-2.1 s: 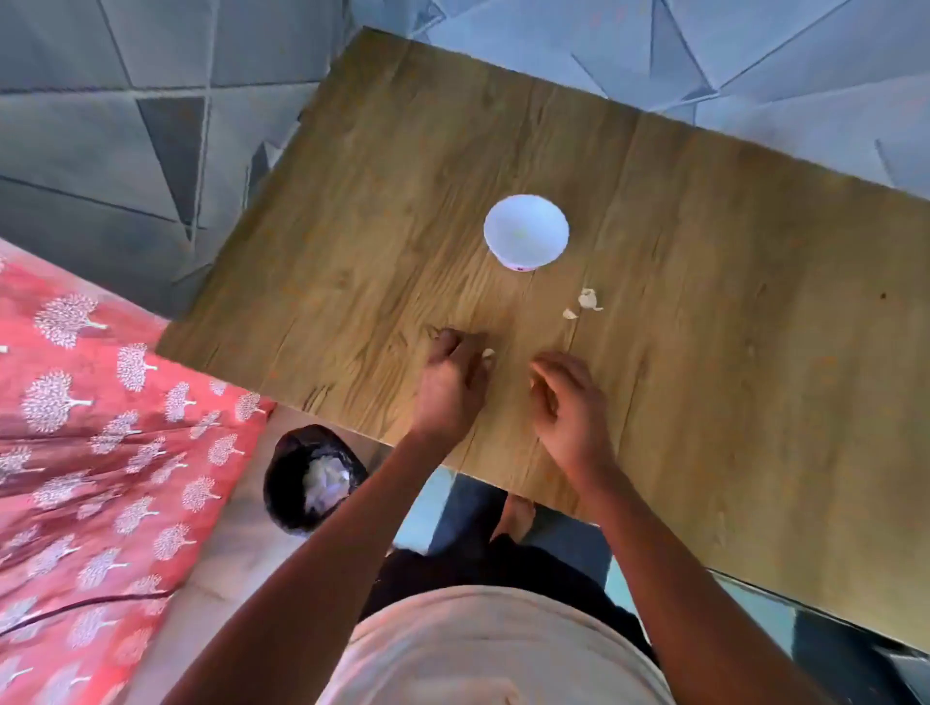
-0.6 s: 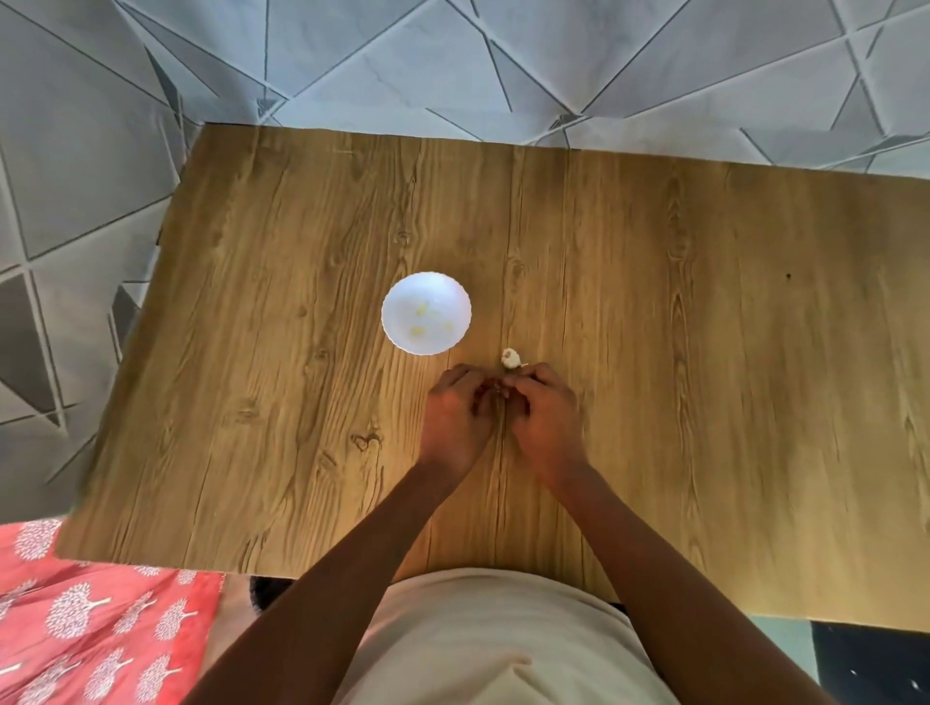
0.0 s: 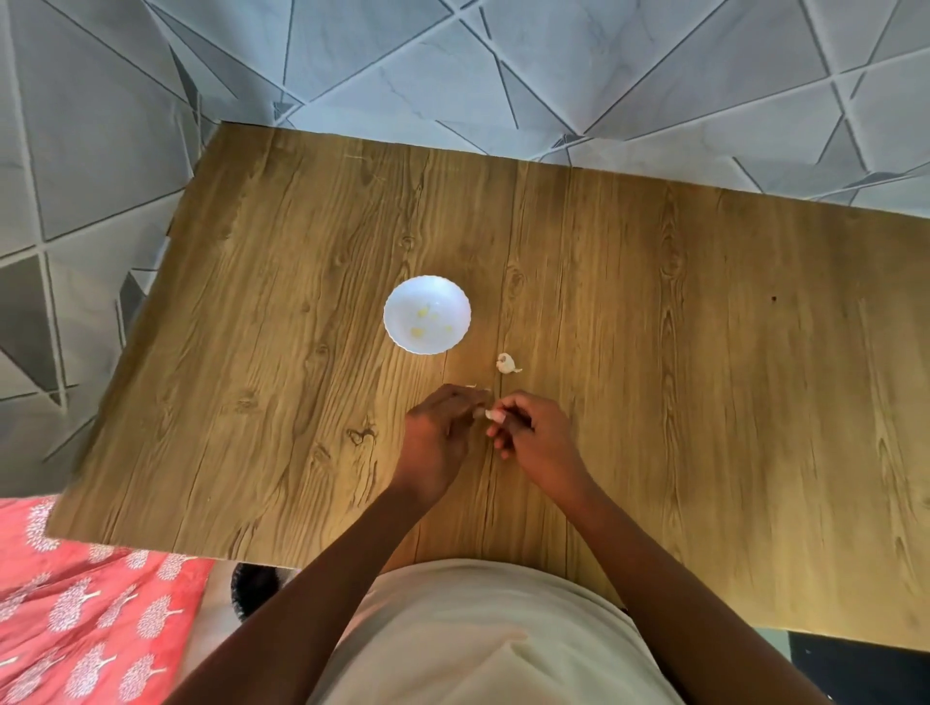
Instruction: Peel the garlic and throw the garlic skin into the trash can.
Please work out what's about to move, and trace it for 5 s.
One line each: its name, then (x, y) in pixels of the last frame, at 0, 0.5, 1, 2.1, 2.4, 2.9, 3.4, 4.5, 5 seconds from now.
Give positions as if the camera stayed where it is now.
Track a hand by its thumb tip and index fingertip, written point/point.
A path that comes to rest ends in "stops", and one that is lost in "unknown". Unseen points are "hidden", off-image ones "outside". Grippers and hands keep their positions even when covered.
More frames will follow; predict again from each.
garlic clove: (491, 414) (486, 441) hidden (479, 447) (472, 448) (479, 446) (483, 444) (482, 443) (489, 431)
left hand: (460, 413)/(481, 394) (449, 430)/(458, 413) (443, 435)/(453, 416) (472, 449)/(480, 446) (462, 447)/(471, 452) (470, 448)/(478, 437) (477, 447)/(478, 433) (476, 445)/(477, 431) (445, 443)/(456, 432)
right hand: (498, 414)/(490, 420) (491, 443)/(492, 447) (483, 431)/(493, 429) (503, 460)/(490, 455) (499, 464)/(486, 450) (488, 449)/(483, 438) (484, 448)/(482, 439) (485, 446)/(482, 440) (497, 430)/(492, 417)

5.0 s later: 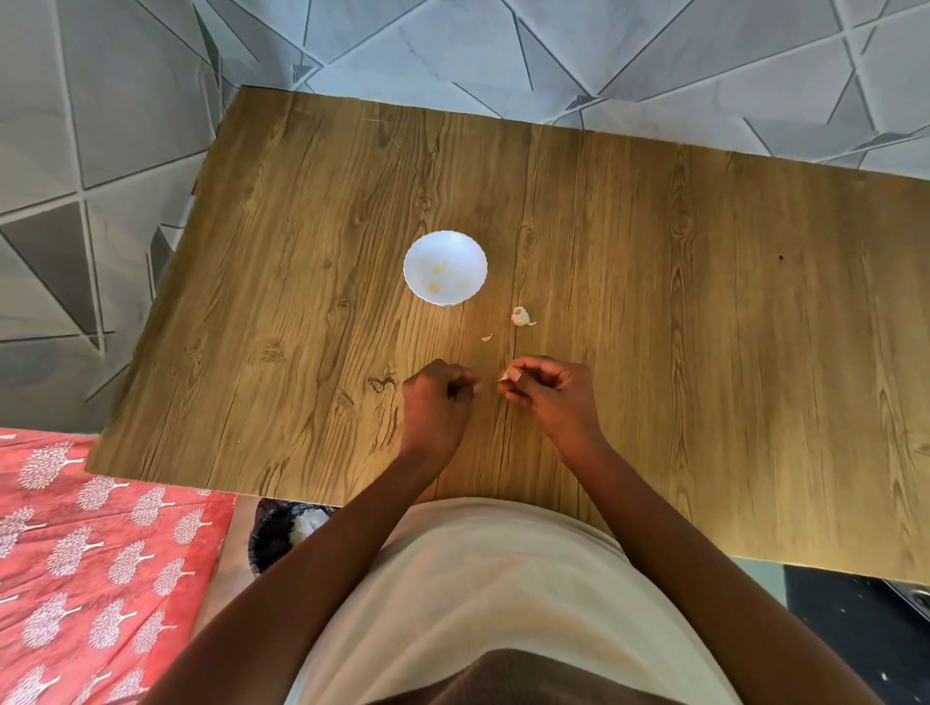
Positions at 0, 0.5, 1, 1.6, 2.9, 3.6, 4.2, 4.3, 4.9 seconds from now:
left hand: (464, 388)/(474, 378) (488, 388)/(492, 377) (490, 387)/(487, 373) (492, 389)/(495, 380) (491, 380)/(489, 374) (474, 384)/(485, 379) (486, 377)/(489, 356) (485, 375)/(489, 360) (472, 394)/(466, 381)
right hand: (514, 375)/(509, 363) (507, 381)/(501, 376) (503, 382)/(499, 369) (506, 378)/(505, 371) (501, 379)/(496, 376) (500, 378)/(494, 378) (503, 379)/(501, 368) (504, 381)/(502, 370) (510, 381)/(508, 372)

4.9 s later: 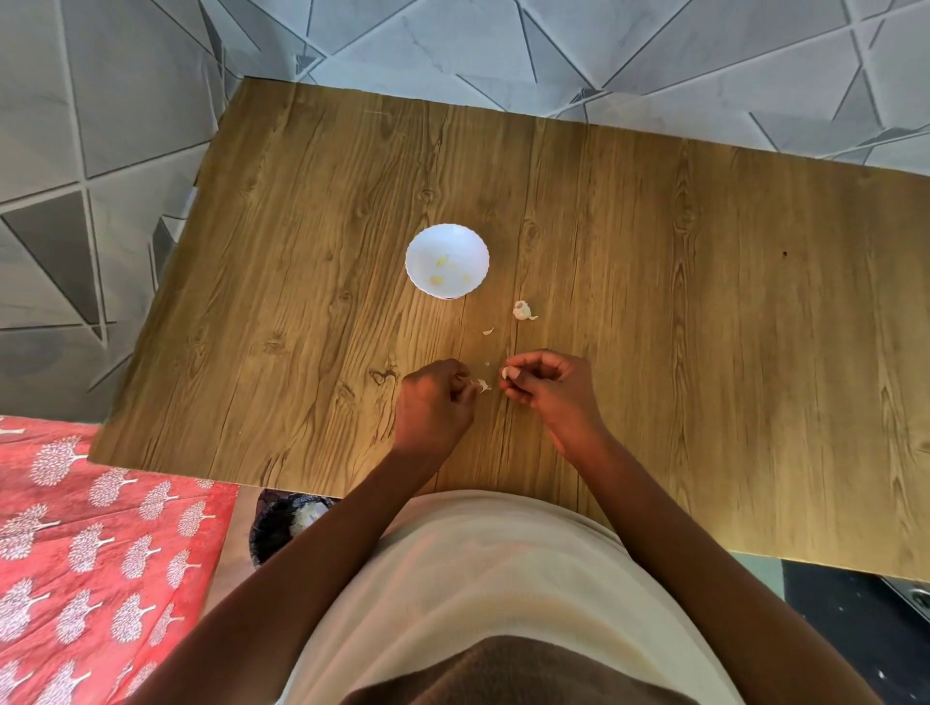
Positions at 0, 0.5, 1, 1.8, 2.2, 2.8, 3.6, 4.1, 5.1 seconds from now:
garlic clove: (506, 374) (495, 377) (496, 378) (493, 375) (496, 378) (493, 376) (501, 370) (502, 375) (487, 366)
left hand: (473, 387)/(467, 375) (485, 374)/(489, 367) (477, 375)/(488, 371) (486, 383)/(489, 366) (489, 387)/(492, 369) (490, 385)/(488, 371) (490, 382)/(491, 370) (491, 384)/(494, 372) (482, 373)/(490, 357)
right hand: (511, 374)/(509, 366) (500, 377)/(502, 372) (500, 386)/(506, 370) (499, 385)/(507, 373) (493, 386)/(507, 375) (498, 379)/(496, 364) (509, 374)/(507, 361) (506, 377)/(507, 365) (507, 390)/(515, 383)

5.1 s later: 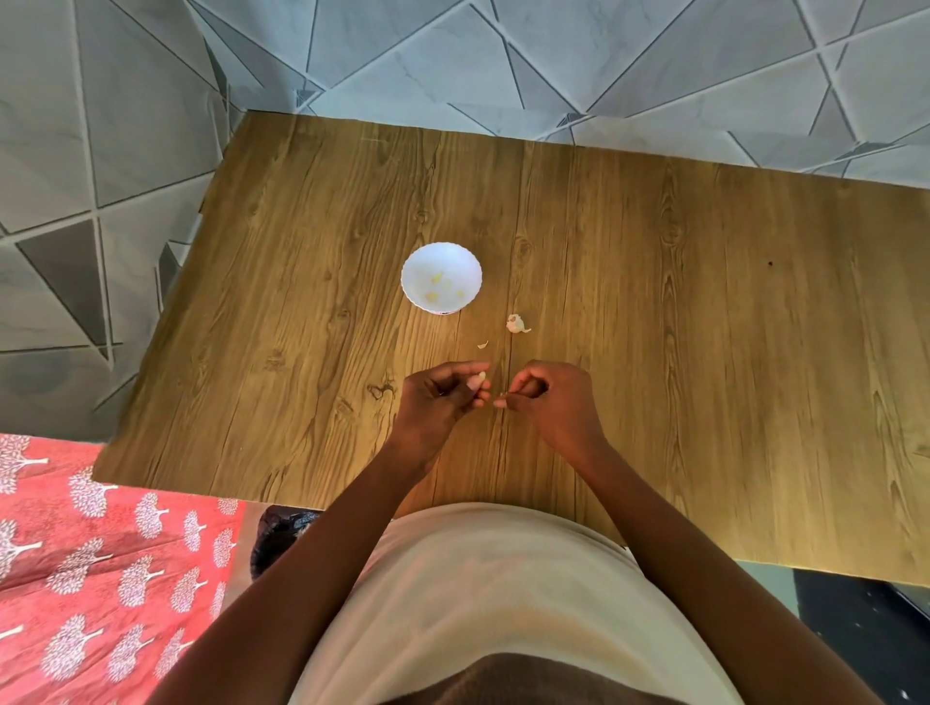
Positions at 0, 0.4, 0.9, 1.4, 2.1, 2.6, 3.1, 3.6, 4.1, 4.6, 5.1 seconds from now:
garlic clove: (481, 378) (481, 381) (491, 388) (420, 377) stops
bunch of garlic skin scraps: hidden (489, 390) (489, 390) (489, 390) (465, 420) (455, 422) (443, 424) (442, 422) (400, 422) (395, 437) (397, 447)
left hand: (476, 385)/(484, 369) (481, 392)/(483, 374) (494, 400)/(489, 388) (410, 388)/(414, 374) (441, 425)/(442, 403) (427, 393)/(435, 386) (433, 362)/(491, 357) (439, 362)/(494, 357) (397, 367)/(444, 354) (385, 377)/(437, 368) (383, 384)/(437, 378)
right hand: (502, 401)/(510, 394) (502, 403)/(509, 395) (496, 387)/(500, 376) (515, 382)/(504, 364) (476, 420)/(460, 392) (488, 426)/(470, 414) (451, 415)/(439, 406) (458, 410)/(437, 393) (504, 383)/(502, 367) (483, 388)/(479, 389) (503, 417)/(493, 419)

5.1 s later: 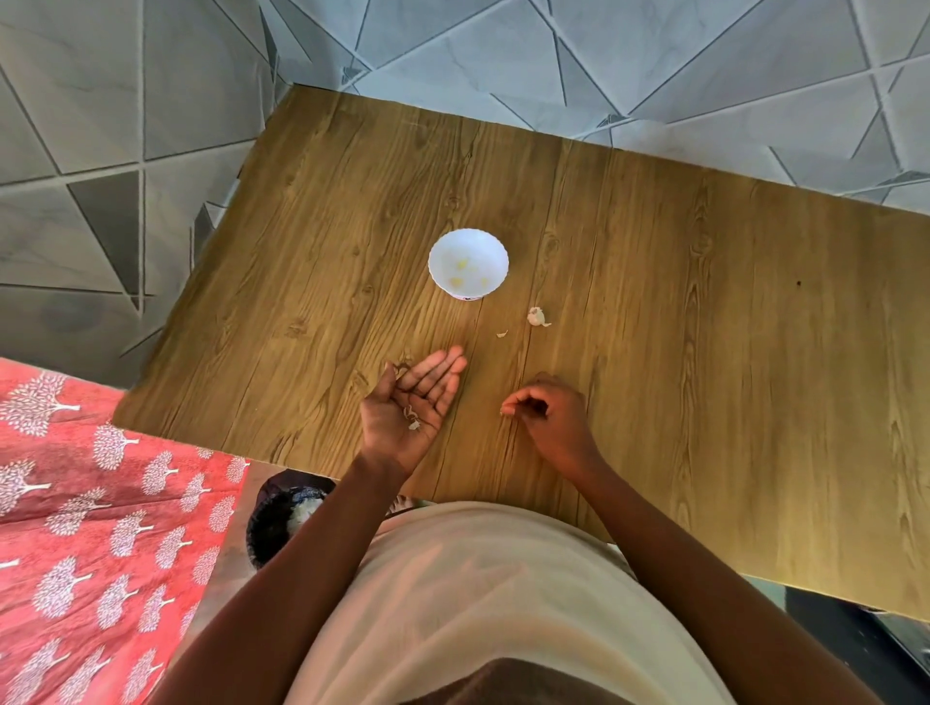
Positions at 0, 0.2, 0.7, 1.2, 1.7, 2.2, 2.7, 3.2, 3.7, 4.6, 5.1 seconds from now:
garlic clove: (435, 360) (435, 360) (435, 360) (435, 360) (435, 360) (435, 360) (435, 360) (435, 360) (435, 360) (435, 360) (459, 299)
bunch of garlic skin scraps: (411, 420) (413, 422) (416, 435) (332, 512) (231, 569) hidden hidden hidden hidden hidden hidden
left hand: (401, 361)/(455, 360) (402, 363)/(456, 362) (403, 375)/(457, 370) (302, 456)/(355, 430) (201, 542)/(228, 509) (262, 534)/(289, 513) (264, 527)/(276, 515) (260, 534)/(281, 518) (231, 548)/(235, 537) (428, 407)/(428, 368) (429, 328)/(443, 314)
right hand: (515, 407)/(506, 407) (503, 411)/(500, 407) (511, 402)/(503, 401) (383, 471)/(375, 473) (239, 540)/(219, 545) (285, 531)/(288, 531) (274, 528)/(274, 527) (276, 521)/(275, 514) (256, 525)/(248, 524) (501, 409)/(492, 385) (530, 389)/(521, 372)

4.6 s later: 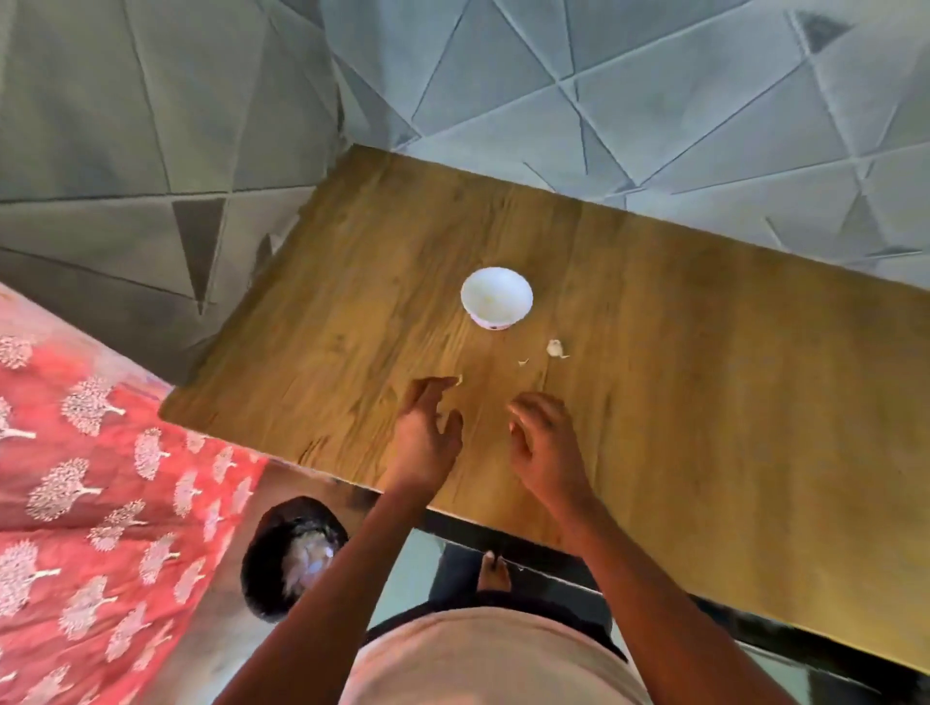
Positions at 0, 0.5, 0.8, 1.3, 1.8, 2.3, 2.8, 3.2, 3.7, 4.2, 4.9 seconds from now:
garlic clove: (458, 379) (487, 324) (502, 296) hidden hidden hidden hidden hidden hidden hidden hidden
tiny slender garlic clove: (522, 362) (522, 362) (522, 362) (523, 363) (508, 393) (504, 390) (500, 386) (508, 393) (515, 389) (523, 386) (544, 390)
left hand: (452, 420)/(454, 384) (456, 350)/(470, 338) (482, 303)/(498, 295) (477, 377)/(481, 368) (497, 391)/(502, 389) (479, 386)/(488, 379) (492, 395)/(498, 389) (488, 391)/(490, 388) (480, 393)/(486, 385) (504, 385)/(518, 376) (535, 398)/(542, 392)
right hand: (519, 429)/(512, 405) (546, 413)/(538, 398) (543, 402)/(538, 389) (534, 385)/(529, 369) (509, 396)/(510, 401) (519, 390)/(517, 402) (504, 387)/(505, 389) (509, 397)/(509, 397) (512, 382)/(515, 377) (520, 393)/(518, 398) (561, 396)/(555, 389)

